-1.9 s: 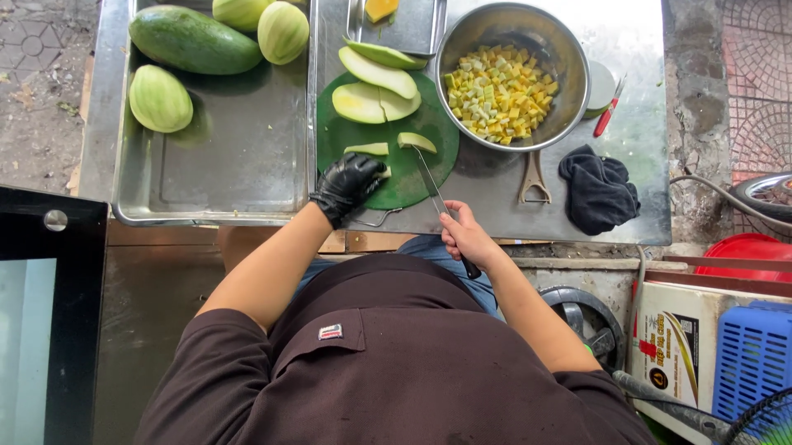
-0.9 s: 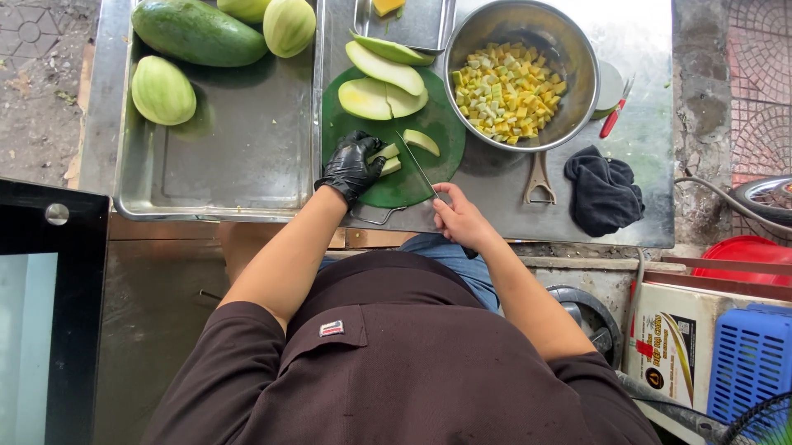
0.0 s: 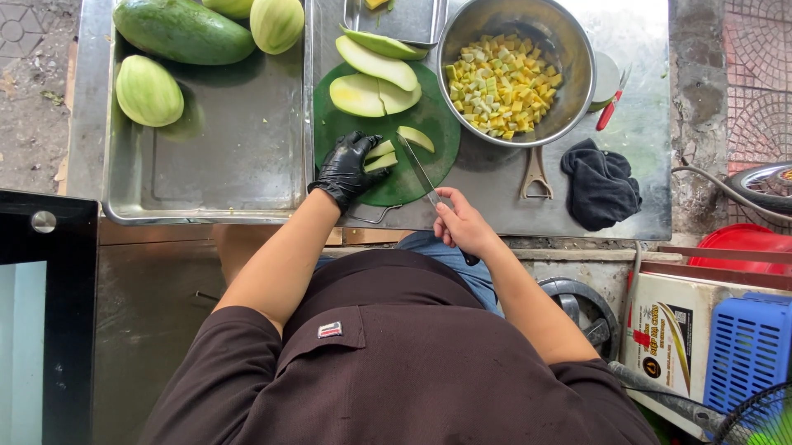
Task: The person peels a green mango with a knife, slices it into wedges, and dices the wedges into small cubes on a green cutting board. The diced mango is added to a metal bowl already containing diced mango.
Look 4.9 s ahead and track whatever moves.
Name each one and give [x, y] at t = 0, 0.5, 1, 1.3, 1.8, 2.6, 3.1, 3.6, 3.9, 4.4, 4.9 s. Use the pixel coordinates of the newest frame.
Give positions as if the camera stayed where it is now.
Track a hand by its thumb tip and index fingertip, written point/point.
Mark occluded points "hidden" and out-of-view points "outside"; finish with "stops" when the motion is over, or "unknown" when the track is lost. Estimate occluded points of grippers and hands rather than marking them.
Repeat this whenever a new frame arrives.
black-handled kitchen knife: [432, 194] [426, 177] [427, 173] [422, 174] [412, 174] [398, 165] [396, 164] [392, 167] [393, 166] [392, 164] [396, 174]
left hand: [388, 174]/[379, 137] [385, 166]/[377, 138] [390, 165]/[378, 135] [391, 163]/[379, 138] [383, 167]/[380, 160] [374, 168]/[371, 157] [375, 172]/[371, 159] [370, 173]/[369, 162] [367, 174]/[361, 161] [365, 171]/[363, 159] [367, 175]/[364, 166]
right hand: [439, 205]/[433, 194] [434, 202]/[428, 167] [436, 200]/[428, 167] [436, 203]/[425, 169] [434, 205]/[420, 172] [422, 195]/[405, 159] [416, 189]/[400, 153] [412, 197]/[394, 161] [418, 196]/[399, 161] [412, 183]/[394, 149] [422, 202]/[403, 167]

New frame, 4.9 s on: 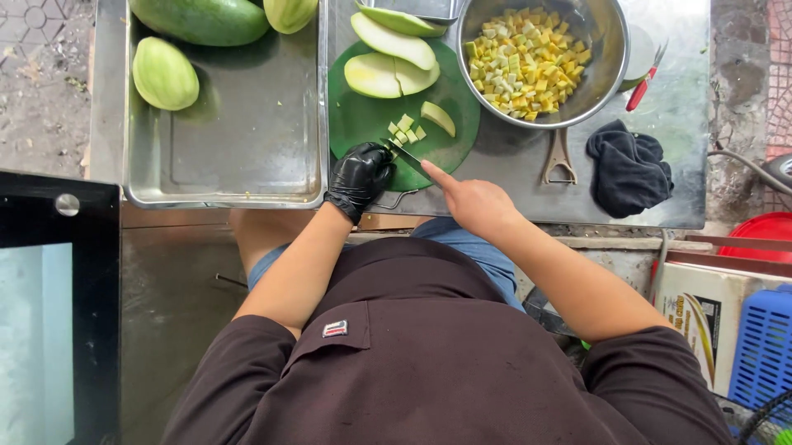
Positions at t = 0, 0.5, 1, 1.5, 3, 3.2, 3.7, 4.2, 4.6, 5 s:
black-handled kitchen knife: [420, 167] [420, 162] [427, 170] [436, 169] [475, 181] [480, 190] [496, 192] [514, 200] [466, 182] [454, 173]
bunch of green mango strips: [402, 133] [406, 136] [414, 135] [414, 141] [547, 12] hidden hidden hidden hidden hidden
green mango wedge: [438, 117] [438, 117] [438, 117] [438, 117] [438, 117] [438, 117] [438, 117] [444, 138] [408, 139] [418, 131]
left hand: [389, 168]/[387, 159] [391, 174]/[391, 159] [394, 169]/[394, 160] [394, 161]/[391, 152] [561, 14]/outside [502, 33]/[482, 32] [427, 135]/[428, 132] [430, 139]/[447, 126] [417, 139]/[418, 131] [404, 110]/[426, 100]
right hand: [446, 195]/[426, 159] [441, 191]/[426, 155] [453, 200]/[435, 166] [450, 197]/[444, 159] [483, 210]/[489, 173] [485, 219]/[491, 182] [493, 220]/[510, 182] [512, 231]/[532, 193] [475, 213]/[481, 172] [470, 220]/[450, 171]

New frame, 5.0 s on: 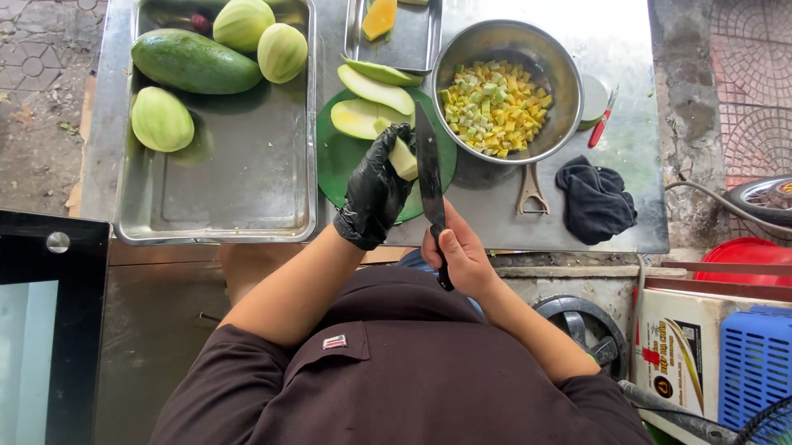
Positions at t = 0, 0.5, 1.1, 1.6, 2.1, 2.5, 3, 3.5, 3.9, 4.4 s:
black-handled kitchen knife: [432, 192] [428, 194] [412, 208] [407, 204] [402, 206] [397, 190] [387, 178] [390, 171] [382, 165] [389, 166]
green mango wedge: [400, 155] [396, 153] [388, 172] [387, 175] [390, 177] [391, 176] [393, 181] [394, 178] [392, 179] [402, 180]
left hand: [386, 135]/[405, 127] [386, 141]/[399, 124] [374, 143]/[385, 136] [366, 140]/[381, 137] [369, 143]/[383, 146] [378, 143]/[394, 146] [388, 155]/[404, 157] [387, 158]/[402, 158] stops
right hand: [447, 234]/[429, 190] [446, 227]/[436, 186] [438, 237]/[422, 200] [430, 236]/[417, 200] [413, 233]/[414, 190] [406, 218]/[409, 177] [400, 205]/[400, 175] [400, 193]/[401, 172] [400, 191]/[392, 173] [408, 195]/[405, 159]

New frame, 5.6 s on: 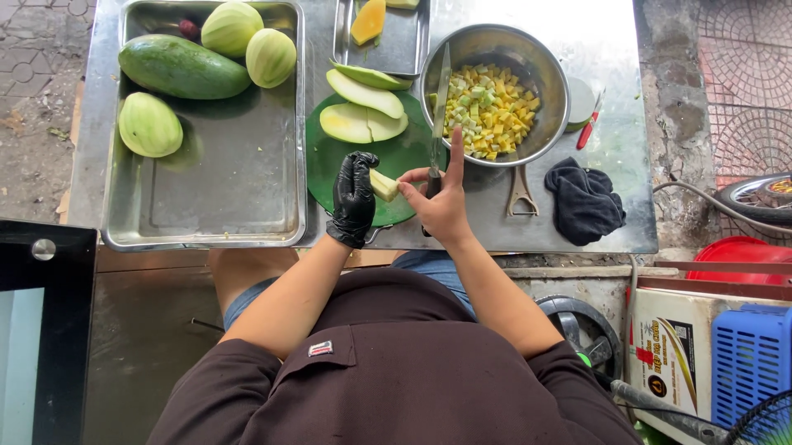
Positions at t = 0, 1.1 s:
black-handled kitchen knife: [438, 130] [416, 195]
left hand: [361, 162]/[372, 160] [378, 187]/[376, 165]
right hand: [403, 186]/[460, 128] [433, 226]/[429, 189]

